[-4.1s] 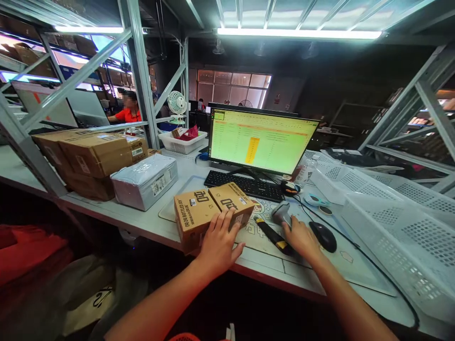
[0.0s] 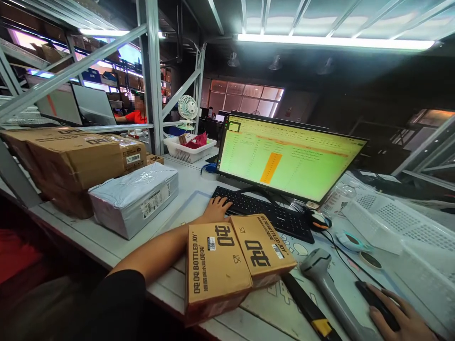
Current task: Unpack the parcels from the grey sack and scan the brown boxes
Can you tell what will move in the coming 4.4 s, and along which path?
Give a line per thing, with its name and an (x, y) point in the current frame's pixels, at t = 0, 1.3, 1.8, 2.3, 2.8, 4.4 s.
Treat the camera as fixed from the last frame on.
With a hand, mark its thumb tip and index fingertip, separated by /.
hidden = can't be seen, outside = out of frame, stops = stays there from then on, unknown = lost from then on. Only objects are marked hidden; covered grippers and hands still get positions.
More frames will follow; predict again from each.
right hand: (369, 299)/(360, 280) (378, 303)/(373, 286) (378, 303)/(372, 286) (378, 305)/(371, 287) (379, 305)/(371, 287) (371, 300)/(371, 283)

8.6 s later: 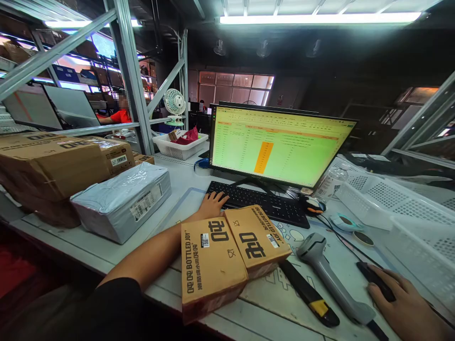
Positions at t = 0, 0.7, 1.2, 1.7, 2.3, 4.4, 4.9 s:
pair of brown cardboard boxes: (232, 254) (232, 254) (230, 249) (176, 132) (141, 123) hidden hidden
left hand: (226, 211)/(227, 196) (204, 192)/(205, 186) (209, 332)/(183, 240) (147, 117)/(154, 102) unknown

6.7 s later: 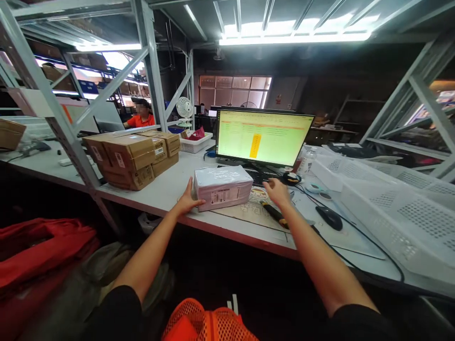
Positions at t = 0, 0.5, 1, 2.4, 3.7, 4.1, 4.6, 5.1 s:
grey barcode scanner: (293, 200) (285, 198) (249, 214) (281, 196) stops
black and yellow utility knife: (276, 215) (276, 215) (276, 215) (276, 215) (276, 215) (272, 213) (272, 185) (227, 182)
left hand: (206, 201)/(191, 176) (207, 201)/(192, 176) (208, 201)/(192, 177) (208, 201)/(192, 178) (193, 189)/(186, 169) (209, 178)/(210, 174) (209, 177)/(208, 179) (210, 174)/(207, 177)
right hand: (264, 182)/(267, 180) (286, 208)/(296, 208) (269, 235)/(255, 225) (269, 183)/(266, 180) (289, 241)/(276, 222) (275, 219)/(276, 213) (276, 191)/(275, 186) (232, 186)/(231, 181)

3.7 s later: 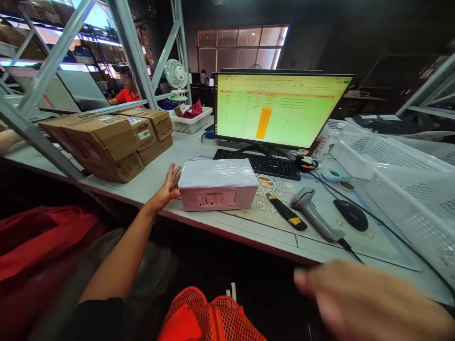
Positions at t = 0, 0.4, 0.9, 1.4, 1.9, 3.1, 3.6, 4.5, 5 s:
white plastic mailer parcel: (218, 184) (220, 184) (220, 186) (214, 187) (212, 188) (219, 187) (220, 186) (216, 191) (212, 206)
black and yellow utility knife: (287, 212) (280, 210) (285, 181) (225, 181) (217, 176) (269, 171) (274, 192) (293, 218) (293, 218)
brown Bottled Joy box: hidden hidden hidden hidden hidden hidden hidden (216, 169) (213, 183)
left hand: (180, 189)/(175, 159) (203, 172)/(205, 164) (202, 170)/(203, 171) (203, 165)/(200, 169) (203, 164)/(201, 169) (212, 169)/(208, 169) (214, 165)/(213, 167) (206, 148)/(204, 145) (169, 181)/(165, 180)
right hand: (308, 277)/(290, 248) (283, 218)/(285, 208) (290, 190)/(288, 181) (230, 185)/(230, 176) (221, 178)/(226, 175) (273, 177)/(271, 169) (274, 196)/(275, 189) (210, 182)/(217, 187) (229, 187)/(242, 199)

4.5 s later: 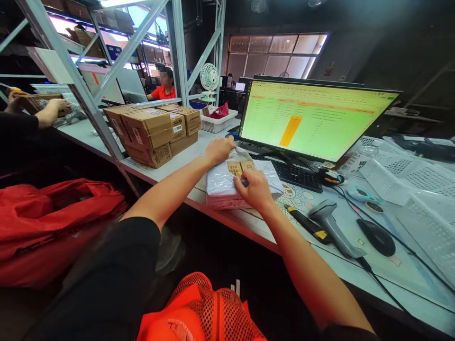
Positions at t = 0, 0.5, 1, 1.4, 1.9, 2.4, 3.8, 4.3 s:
white plastic mailer parcel: (238, 188) (231, 201) (231, 203) (231, 202) (235, 206) (233, 211) (232, 225) (231, 223)
brown Bottled Joy box: (240, 168) (235, 180) (239, 185) (239, 186) (241, 188) (239, 189) (241, 193) (241, 193)
left hand: (233, 147)/(231, 145) (193, 173)/(189, 172) (178, 159)/(176, 158) (180, 172)/(177, 172) (228, 160)/(230, 153) (253, 161)/(247, 163) unknown
right hand: (235, 178)/(240, 184) (253, 185)/(263, 197) (258, 197)/(262, 207) (258, 202)/(261, 211) (271, 176)/(273, 168) (265, 164)/(263, 169) (259, 170)/(260, 173) (261, 175)/(263, 179)

